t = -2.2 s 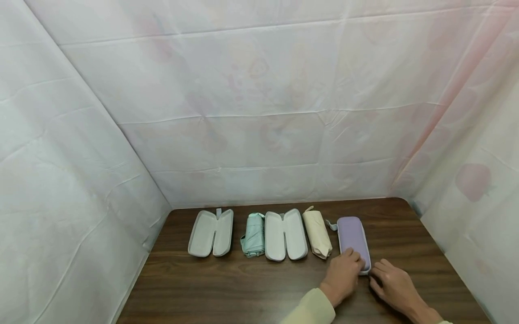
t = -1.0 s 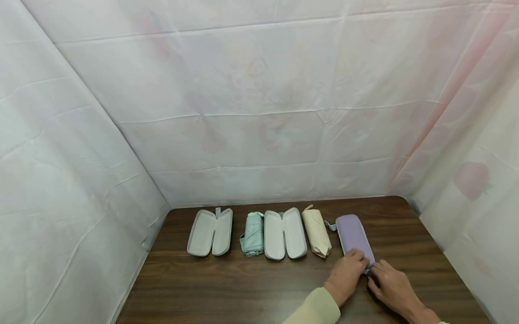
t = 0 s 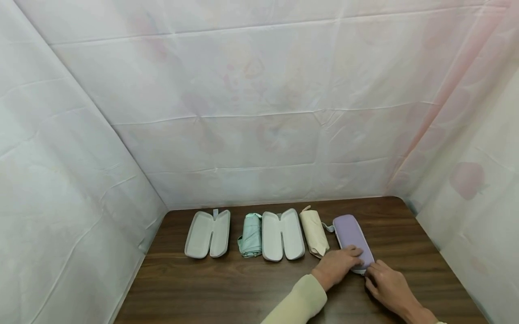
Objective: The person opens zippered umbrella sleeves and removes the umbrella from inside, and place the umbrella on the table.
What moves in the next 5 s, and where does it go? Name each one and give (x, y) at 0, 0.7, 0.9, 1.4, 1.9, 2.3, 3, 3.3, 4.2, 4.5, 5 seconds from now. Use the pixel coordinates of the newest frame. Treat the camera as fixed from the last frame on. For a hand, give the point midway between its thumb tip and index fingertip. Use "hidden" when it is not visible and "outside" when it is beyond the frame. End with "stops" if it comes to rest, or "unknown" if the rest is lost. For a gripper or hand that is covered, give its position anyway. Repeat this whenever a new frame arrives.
purple zippered umbrella case: (353, 242) (353, 242) (354, 242) (354, 241) (355, 244) (356, 244) (358, 246) (359, 246) (363, 251) stops
left hand: (359, 268) (363, 268) (364, 268) (367, 267) (359, 257) (362, 256) (362, 258) (360, 257) (353, 250) stops
right hand: (368, 282) (368, 283) (368, 283) (369, 281) (374, 284) (375, 285) (374, 283) (377, 284) (382, 285) (382, 285) (380, 282)

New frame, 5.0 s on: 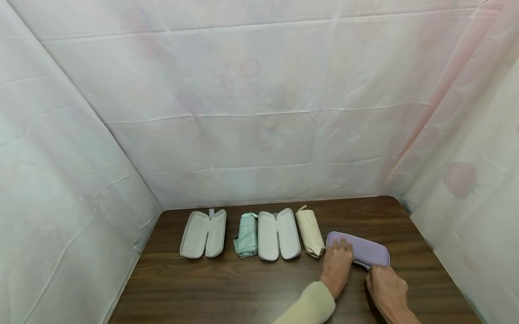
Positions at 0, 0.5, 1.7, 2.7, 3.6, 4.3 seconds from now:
right hand: (374, 281) (367, 276) (354, 272) (368, 254) (368, 262) (365, 265)

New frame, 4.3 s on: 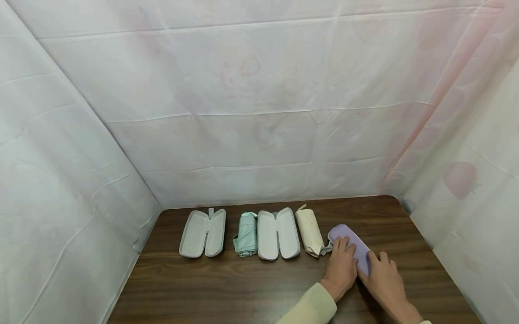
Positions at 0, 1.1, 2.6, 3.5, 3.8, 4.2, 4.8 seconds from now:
left hand: (357, 254) (357, 255) (372, 270) (365, 265) (357, 265) (349, 263) (343, 263)
right hand: (365, 265) (363, 269) (382, 270) (380, 270) (381, 270) (383, 269) (385, 269)

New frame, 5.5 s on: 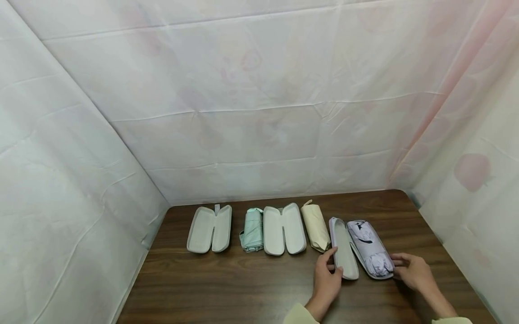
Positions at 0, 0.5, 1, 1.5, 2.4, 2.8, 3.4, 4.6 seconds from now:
lavender patterned folded umbrella: (371, 248) (371, 248) (371, 248) (374, 247) (374, 248) (374, 247) (373, 245) (395, 220)
right hand: (395, 264) (397, 265) (400, 267) (384, 253) (378, 254) (378, 253) (382, 253) (405, 233)

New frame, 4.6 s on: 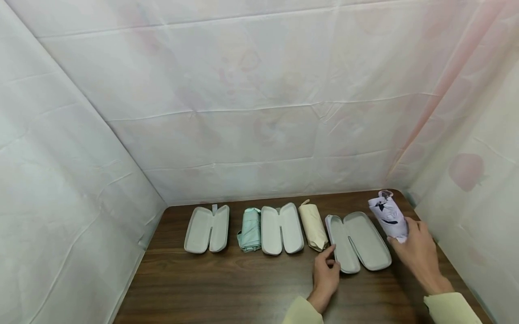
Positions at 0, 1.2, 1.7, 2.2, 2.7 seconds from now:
purple zippered umbrella case: (358, 242) (359, 236) (358, 230) (356, 225) hidden
left hand: (338, 256) (340, 246) (337, 238) (337, 232) unknown

